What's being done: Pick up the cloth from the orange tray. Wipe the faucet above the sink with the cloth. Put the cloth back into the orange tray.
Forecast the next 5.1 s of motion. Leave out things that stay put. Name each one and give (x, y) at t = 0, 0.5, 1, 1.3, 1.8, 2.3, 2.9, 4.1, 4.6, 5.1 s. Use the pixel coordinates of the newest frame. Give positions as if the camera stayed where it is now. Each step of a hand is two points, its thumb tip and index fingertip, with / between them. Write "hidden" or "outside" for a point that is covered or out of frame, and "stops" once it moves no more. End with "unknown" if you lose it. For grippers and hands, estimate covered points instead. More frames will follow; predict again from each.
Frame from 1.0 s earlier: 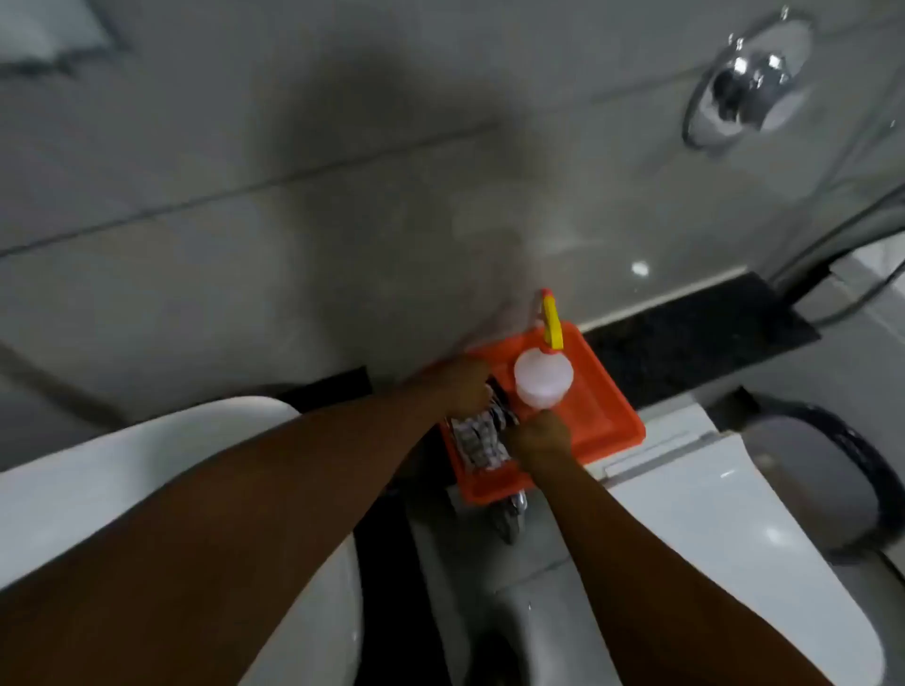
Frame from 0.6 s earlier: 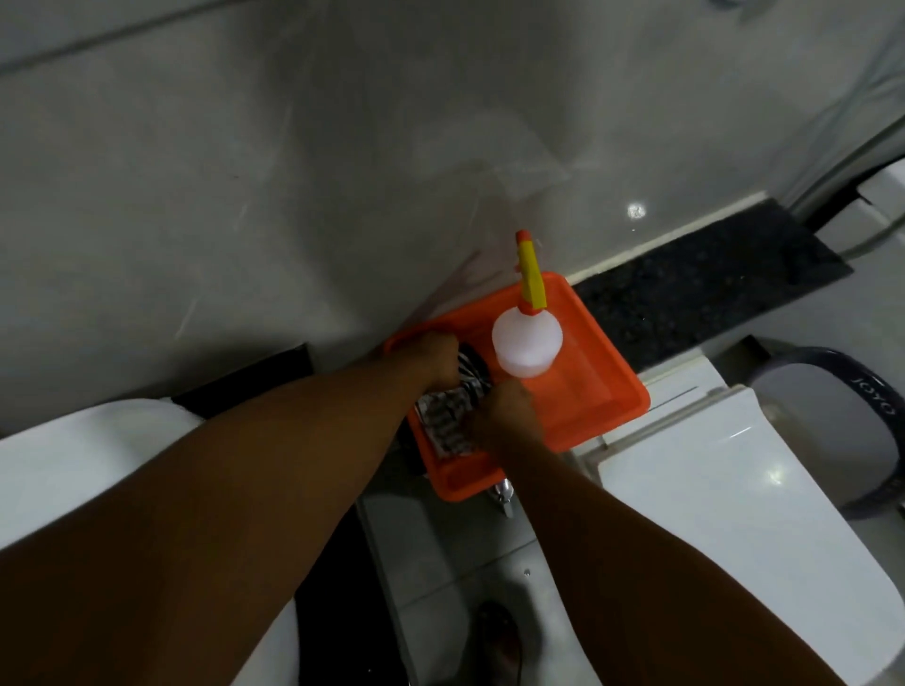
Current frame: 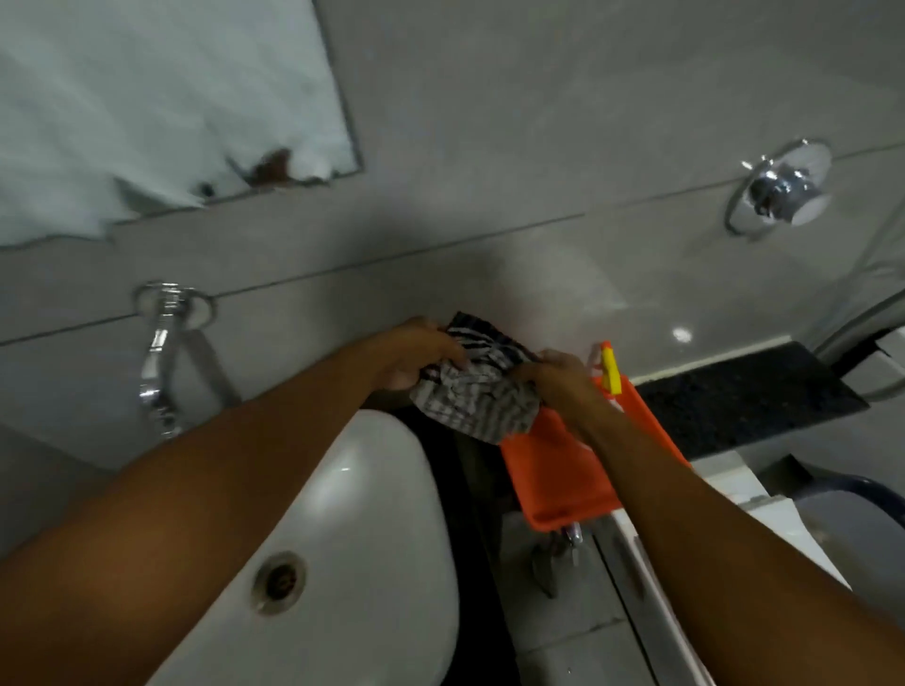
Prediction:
checked cloth: (477, 385) (164, 368) (194, 339) (190, 329) (187, 336) (197, 419) (189, 374) (240, 504) (231, 507) (456, 437)
left hand: (471, 374)/(467, 363) (119, 339)/(77, 351) (158, 315)/(140, 323) (165, 292)/(199, 312) (180, 299)/(205, 307) (162, 411)/(153, 393) (194, 371)/(160, 377) (233, 464)/(232, 442) (158, 505)/(216, 464) (441, 434)/(431, 405)
right hand: (512, 379)/(517, 374) (184, 350)/(219, 325) (165, 295)/(201, 276) (307, 277)/(260, 224) (294, 291)/(264, 230) (293, 292)/(258, 228) (294, 290)/(261, 226) (281, 312)/(262, 234) (225, 481)/(240, 458) (485, 443)/(475, 427)

